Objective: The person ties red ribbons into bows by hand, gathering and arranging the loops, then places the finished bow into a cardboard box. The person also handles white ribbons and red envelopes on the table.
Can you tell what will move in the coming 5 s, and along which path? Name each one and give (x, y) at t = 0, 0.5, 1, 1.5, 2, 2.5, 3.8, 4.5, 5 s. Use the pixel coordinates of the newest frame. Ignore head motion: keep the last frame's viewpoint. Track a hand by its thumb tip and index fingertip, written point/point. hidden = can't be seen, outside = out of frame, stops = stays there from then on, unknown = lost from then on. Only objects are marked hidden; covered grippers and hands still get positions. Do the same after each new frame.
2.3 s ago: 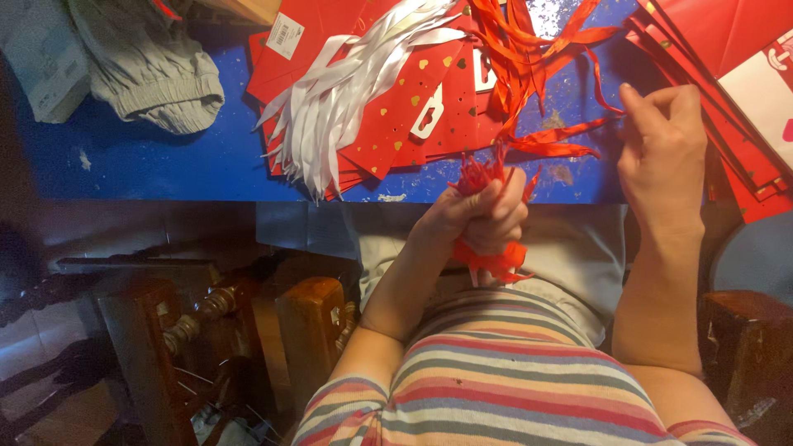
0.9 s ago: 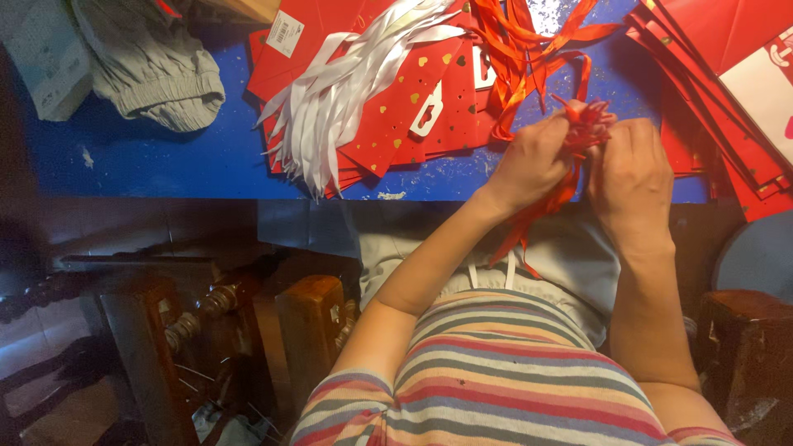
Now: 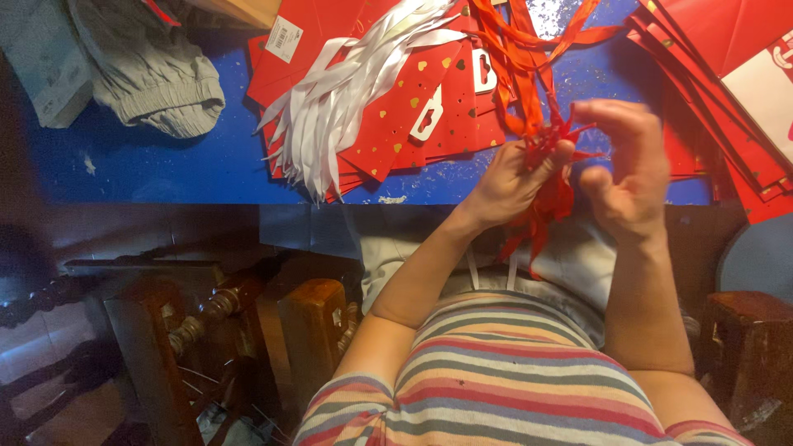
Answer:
bundle of red ribbons: (545, 180) (467, 177) (459, 176) (489, 162) (496, 155) (503, 160) (496, 156) (499, 156) (504, 157)
left hand: (563, 152)/(575, 157) (373, 104)/(408, 147) (312, 117)/(350, 152) (417, 69)/(451, 107) (488, 79)/(502, 74) (506, 83)/(525, 68) (466, 68)/(494, 76) (503, 87)/(525, 68) (496, 85)/(521, 94)
right hand: (547, 181)/(582, 127) (528, 191)/(514, 161) (599, 162)/(564, 128) (509, 76)/(538, 3) (543, 61)/(538, 52) (539, 87)/(545, 79) (601, 134)/(599, 137) (540, 99)/(539, 108) (532, 118)/(529, 116)

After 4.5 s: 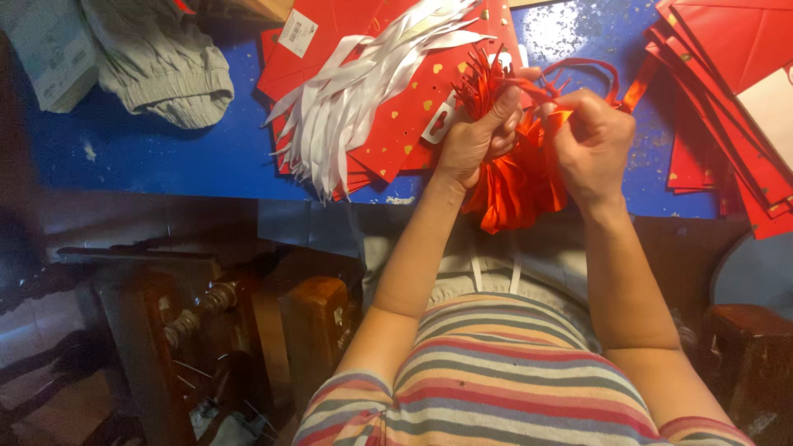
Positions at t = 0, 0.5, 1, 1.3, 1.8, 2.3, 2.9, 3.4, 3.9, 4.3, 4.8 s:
bundle of red ribbons: (506, 161) (510, 162) (472, 199) (475, 203) (505, 184) (510, 136) (511, 95) (539, 106) (543, 117) (510, 102) (494, 103)
small bunch of red ribbon strands: hidden hidden hidden hidden hidden hidden outside outside outside (542, 7) outside
left hand: (513, 92)/(535, 74) (506, 89)/(530, 100) (388, 143)/(396, 186) (393, 153)/(399, 194) (492, 113)/(494, 155) (479, 16)/(505, 45) outside outside outside outside outside
right hand: (548, 106)/(547, 115) (540, 124)/(536, 122) (606, 144)/(583, 125) (609, 97)/(598, 118) (564, 86)/(580, 50) (563, 30)/(561, 36) outside unknown

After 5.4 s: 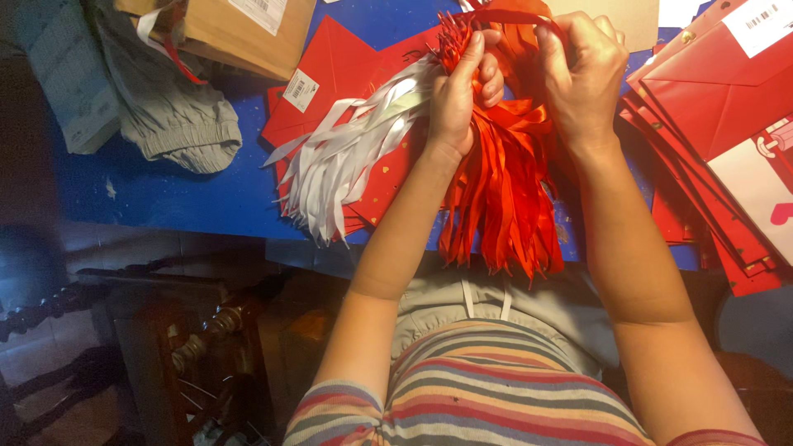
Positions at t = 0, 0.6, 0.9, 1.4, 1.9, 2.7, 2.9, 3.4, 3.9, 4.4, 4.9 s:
bundle of red ribbons: (502, 155) (500, 161) (495, 164) (506, 165) (517, 173) (513, 165) (512, 165) (495, 157) (466, 163) (479, 166) (490, 159)
small bunch of red ribbon strands: (520, 37) (516, 54) (515, 50) (502, 36) (502, 36) (502, 36) (502, 36) (502, 36) (502, 36) (500, 46) (524, 21)
left hand: (473, 38)/(498, 36) (485, 35)/(514, 29) (487, 34)/(505, 36) (525, 71)/(530, 86) (538, 99)/(539, 88) (534, 77)/(546, 65) (532, 72)/(539, 78) (478, 59)/(494, 60) (395, 27)/(411, 46) (448, 38)/(467, 46) (464, 33)/(488, 44)
right hand: (549, 35)/(550, 38) (518, 115)/(527, 110) (501, 127)/(519, 122) (536, 45)/(528, 55) (548, 31)/(536, 34) (575, 22)/(555, 35) (551, 36)/(534, 45) (500, 93)/(485, 45) (509, 145)/(489, 148) (517, 84)/(535, 59) (551, 45)/(557, 41)

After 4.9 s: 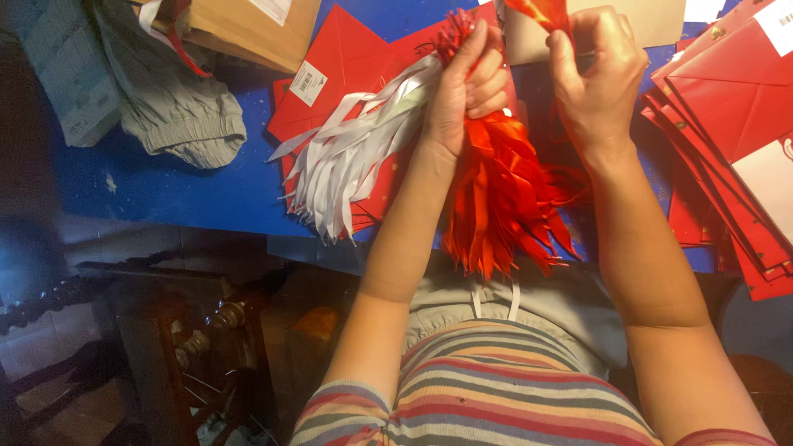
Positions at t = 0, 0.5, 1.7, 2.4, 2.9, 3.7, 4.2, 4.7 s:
small bunch of red ribbon strands: (545, 15) (521, 29) (545, 58) (540, 29) hidden hidden hidden hidden
left hand: (474, 25)/(499, 36) (491, 28)/(499, 49) (524, 53)/(526, 55) (519, 46)/(528, 52) (487, 31)/(502, 27) (480, 30)/(497, 43) (481, 29)/(496, 50) (488, 32)/(505, 53)
right hand: (563, 38)/(570, 34) (540, 61)/(545, 63) (566, 29)/(530, 35) (562, 32)/(550, 36) (539, 42)/(539, 41) (534, 56)/(535, 54) (534, 64)/(534, 62) (535, 60)/(538, 63)

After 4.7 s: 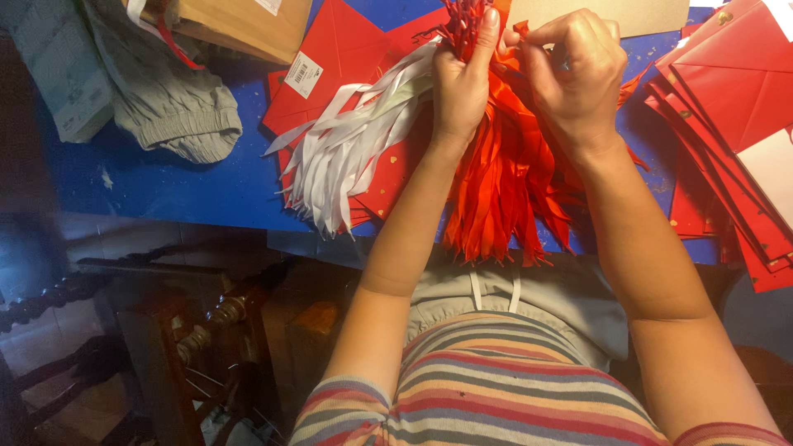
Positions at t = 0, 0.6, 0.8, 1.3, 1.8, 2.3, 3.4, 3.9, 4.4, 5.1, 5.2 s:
bundle of red ribbons: (503, 149) (506, 146) (506, 147) (504, 147) (507, 148) (505, 150) (500, 151) (510, 153) (511, 151) (515, 151) (522, 152)
left hand: (488, 20)/(505, 41) (490, 22)/(509, 35) (487, 20)/(506, 46) (483, 16)/(501, 44) (509, 24)/(521, 40) (511, 25)/(525, 41) (482, 49)/(520, 56) (505, 21)/(527, 18) (507, 23)/(527, 25) (531, 42)/(536, 34) (539, 54)/(537, 43)
right hand: (536, 48)/(539, 51) (538, 36)/(541, 40) (538, 38)/(539, 45) (548, 24)/(551, 24) (545, 22)/(552, 21) (542, 38)/(547, 36) (543, 32)/(540, 20) (552, 26)/(559, 26) (548, 26)/(550, 29) (574, 12)/(564, 23) (586, 10)/(577, 11)

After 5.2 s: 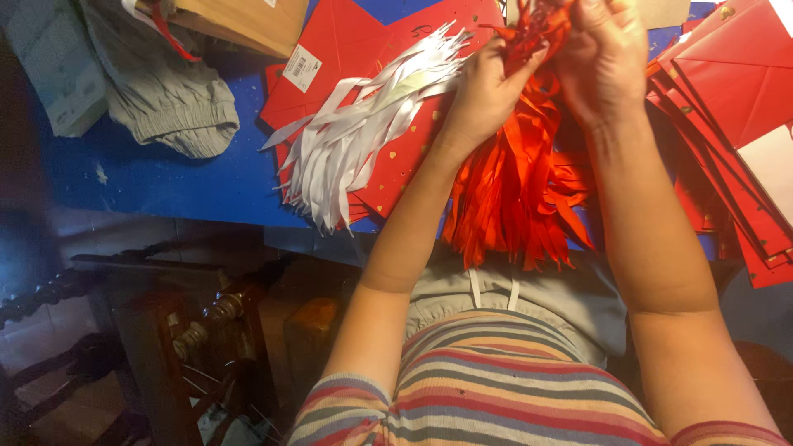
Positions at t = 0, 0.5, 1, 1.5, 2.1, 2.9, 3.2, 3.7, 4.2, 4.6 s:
bundle of red ribbons: (520, 149) (521, 147) (516, 153) (512, 146) (524, 167) (537, 184) (529, 191) (489, 170) (479, 169) (407, 132)
left hand: (539, 50)/(537, 39) (530, 50)/(530, 38) (531, 69)/(530, 57) (538, 30)/(555, 18) (571, 98)/(588, 75) (552, 174)/(555, 143) (547, 175)/(555, 156) (459, 92)/(521, 102) (435, 57)/(473, 106) (450, 88)/(409, 39)
right hand: (586, 5)/(577, 6) (572, 10)/(558, 11) outside (543, 22)/(556, 17) (567, 53)/outside (537, 253)/(535, 88) (486, 248)/(479, 233) (495, 214)/(477, 184) (551, 137)/(546, 115) (550, 128)/(548, 109)

